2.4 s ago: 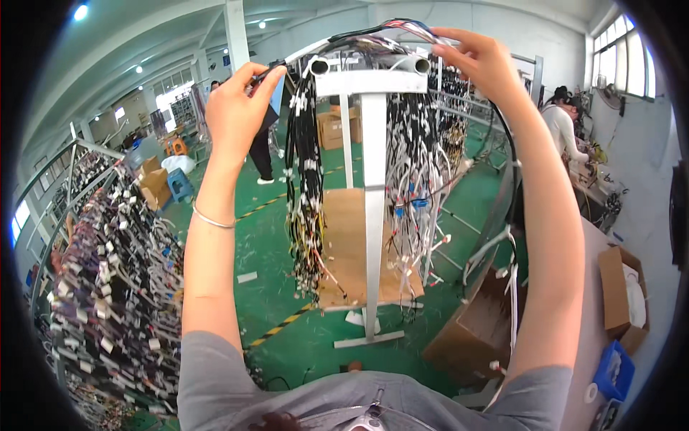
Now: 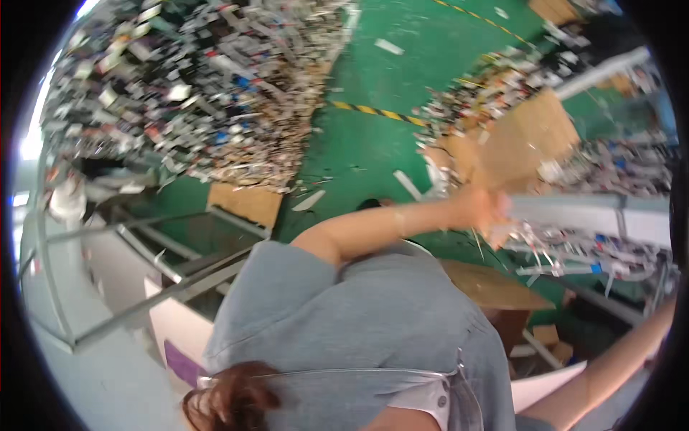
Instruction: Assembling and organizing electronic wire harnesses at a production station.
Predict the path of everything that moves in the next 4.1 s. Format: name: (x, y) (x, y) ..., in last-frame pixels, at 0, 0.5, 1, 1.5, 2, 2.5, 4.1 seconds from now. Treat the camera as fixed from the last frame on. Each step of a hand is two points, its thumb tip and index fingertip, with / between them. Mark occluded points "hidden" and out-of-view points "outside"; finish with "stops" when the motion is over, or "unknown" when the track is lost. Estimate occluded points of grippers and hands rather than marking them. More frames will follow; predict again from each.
black wire harness with multicolored wires: (560, 253) (624, 260) (670, 264) hidden hidden hidden hidden
left hand: (496, 203)/(494, 200) (494, 112)/(482, 73) (495, 84)/(495, 67) unknown

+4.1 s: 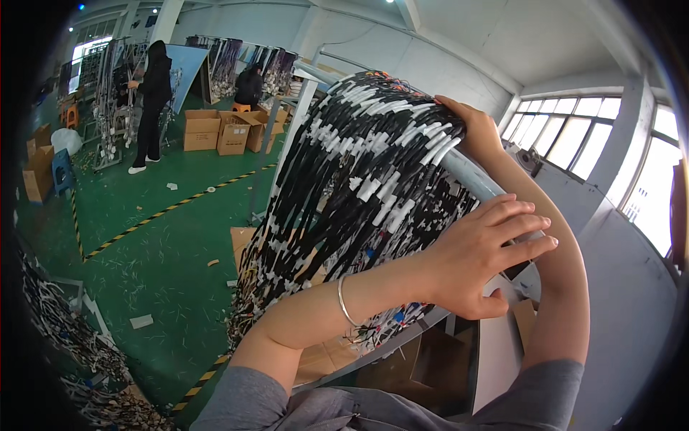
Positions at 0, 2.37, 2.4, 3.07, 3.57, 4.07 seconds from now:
large bundle of black wire harnesses: (377, 113) (418, 101) (414, 105) (344, 88) (346, 87) (383, 99)
left hand: (496, 292)/(556, 242) (364, 122)/(382, 100) (351, 120)/(367, 97) (322, 110)/(328, 89) (312, 107)/(317, 90) (275, 212)/(263, 186)
right hand: (449, 125)/(441, 97) (422, 164)/(449, 154) (415, 163)/(442, 152) (389, 148)/(402, 135) (384, 139)/(396, 126) (426, 271)/(445, 249)

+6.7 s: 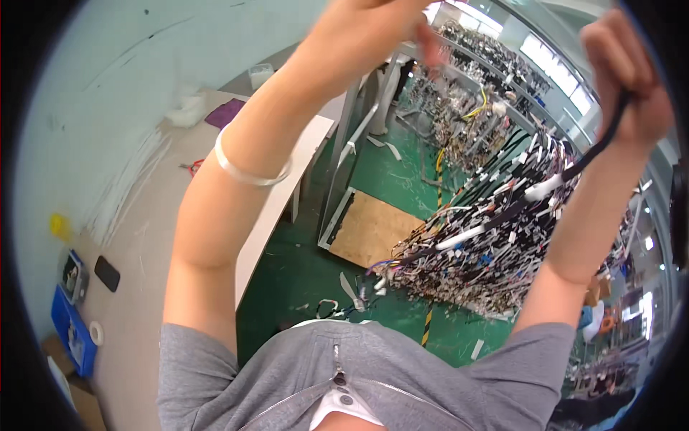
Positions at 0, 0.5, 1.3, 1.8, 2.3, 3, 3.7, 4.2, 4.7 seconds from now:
branched black wire harness with blue connector: (587, 159) (99, 182) (186, 263) (170, 264) (158, 226) (177, 278) (190, 288) (172, 237) (186, 258)
long translucent plastic strip: hidden hidden hidden hidden hidden hidden (145, 192) (198, 170) (293, 113)

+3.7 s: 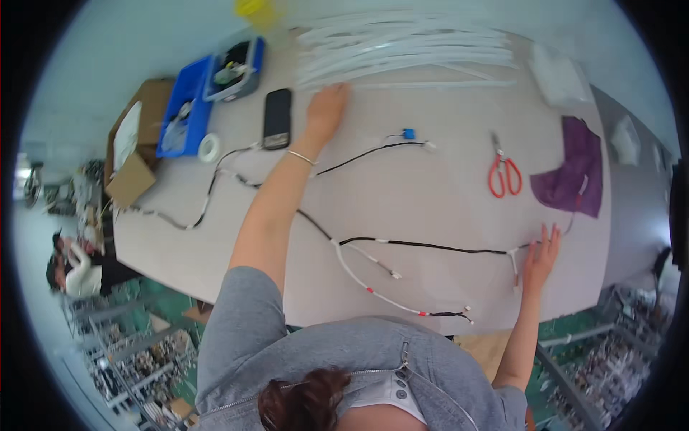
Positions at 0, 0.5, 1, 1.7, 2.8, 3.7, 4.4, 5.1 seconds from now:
branched black wire harness with blue connector: (334, 242) (364, 244) (363, 231) (362, 238) (427, 253) (376, 263) (381, 270) (390, 280)
long translucent plastic strip: (415, 85) (493, 212) (577, 374) (448, 246) (488, 244) (491, 251) stops
left hand: (345, 99)/(348, 90) (381, 216)/(382, 208) (366, 233)/(364, 225) (357, 243)/(353, 237) (489, 239)/(486, 239) (499, 250)/(500, 245) (503, 244)/(501, 243) (501, 245)/(502, 241)
right hand: (537, 244)/(547, 227) (460, 248)/(452, 229) (592, 397)/(599, 387) (507, 253)/(510, 253) (499, 259)/(499, 258) (502, 254)/(500, 257) (504, 256)/(506, 252) (506, 256)/(507, 253)

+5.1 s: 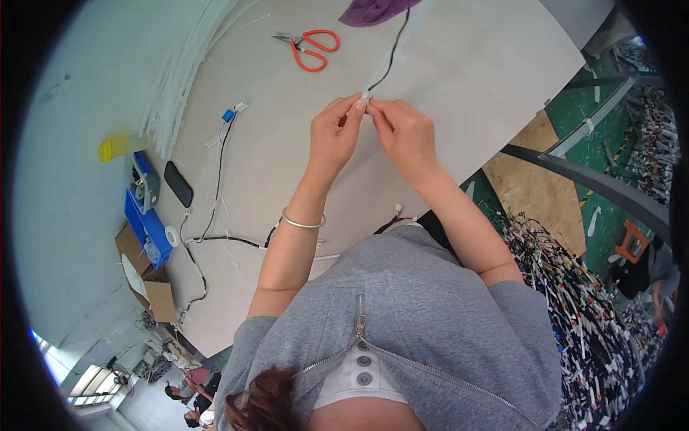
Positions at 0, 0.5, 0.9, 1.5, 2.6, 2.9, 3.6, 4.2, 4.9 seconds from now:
branched black wire harness with blue connector: (271, 232) (266, 249) (260, 250) (258, 250) (261, 251) (258, 251) (257, 249) (257, 244) (268, 250)
long translucent plastic strip: (357, 113) (366, 110) (365, 114) (356, 120) (362, 121) (367, 121) (373, 134) (366, 138) (379, 154)
left hand: (361, 103)/(366, 98) (360, 119)/(366, 114) (360, 124)/(366, 116) (356, 125)/(366, 120) (359, 128)/(367, 117) (363, 124)/(373, 115) (367, 128)/(379, 124) (363, 138)/(375, 139) (392, 134)/(392, 133)
right hand: (374, 108)/(374, 104) (445, 2)/(411, 10) outside/(395, 14) (446, 2)/(432, 6) (428, 11)/(408, 17) (410, 77)/(379, 82) (402, 73)/(399, 87) (378, 115)/(382, 124) (276, 20)/(271, 12)

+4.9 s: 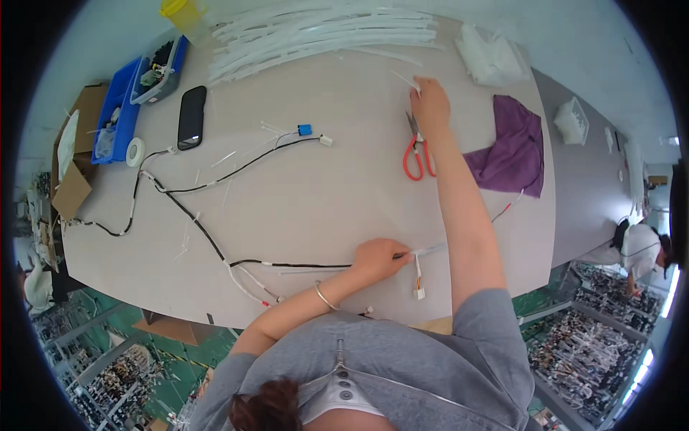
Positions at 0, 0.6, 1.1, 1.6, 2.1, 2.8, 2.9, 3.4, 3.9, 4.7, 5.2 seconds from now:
long translucent plastic strip: (388, 261) (393, 248) (390, 243) (392, 245) (393, 246) (397, 249) (397, 248) (384, 257) (390, 256) (387, 251) (382, 250)
small white cable tie: (406, 81) (454, 184) (430, 264) (422, 263) (417, 242) (419, 243) (419, 243) (419, 246) (438, 237) (417, 235) (412, 241)
left hand: (411, 257)/(407, 252) (413, 246)/(412, 244) (408, 242)/(402, 243) (408, 245)/(403, 247) (410, 248)/(411, 239) (411, 250)/(414, 240) (411, 250)/(415, 240) (415, 252)/(422, 245) (421, 257)/(423, 249) (407, 252)/(413, 240) (403, 250)/(406, 242)
right hand: (412, 93)/(415, 83) (441, 195)/(445, 184) (422, 261)/(428, 253) (422, 251)/(422, 253) (427, 255)/(425, 245) (418, 252)/(425, 224) (419, 252)/(423, 225) (425, 246)/(424, 240) (433, 230)/(439, 227) (418, 221)/(417, 222) (421, 242)/(418, 242)

